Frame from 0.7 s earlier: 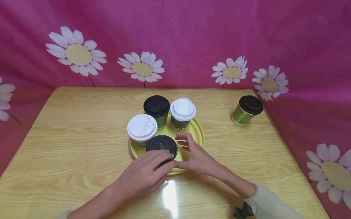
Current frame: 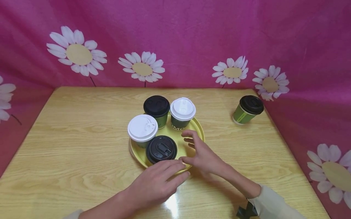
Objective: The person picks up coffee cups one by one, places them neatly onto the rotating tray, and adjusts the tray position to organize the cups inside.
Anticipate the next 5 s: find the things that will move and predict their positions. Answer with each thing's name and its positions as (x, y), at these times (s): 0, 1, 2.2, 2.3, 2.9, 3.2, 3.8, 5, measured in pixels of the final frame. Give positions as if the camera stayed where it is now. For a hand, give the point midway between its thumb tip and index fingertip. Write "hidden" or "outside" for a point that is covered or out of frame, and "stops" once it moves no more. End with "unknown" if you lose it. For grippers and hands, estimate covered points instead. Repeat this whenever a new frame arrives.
left hand: (184, 172) (191, 169) (184, 167) (184, 167) (183, 168) (182, 169) stops
right hand: (184, 144) (201, 133) (232, 121) (235, 120) (248, 119) (250, 117) (248, 113) (246, 110)

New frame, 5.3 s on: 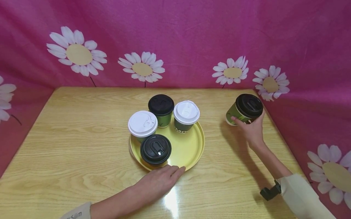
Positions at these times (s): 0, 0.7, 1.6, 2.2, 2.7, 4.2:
black-lidded green coffee cup: (245, 110) (227, 120) (203, 135) (195, 139) (192, 139) (185, 139)
left hand: (180, 170) (180, 170) (180, 170) (182, 169) (187, 156) (189, 143)
right hand: (243, 110) (223, 121) (204, 137) (195, 140) (193, 140) (186, 139)

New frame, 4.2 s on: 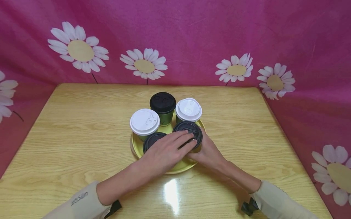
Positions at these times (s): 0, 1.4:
left hand: (192, 142) (168, 135)
right hand: (188, 138) (205, 140)

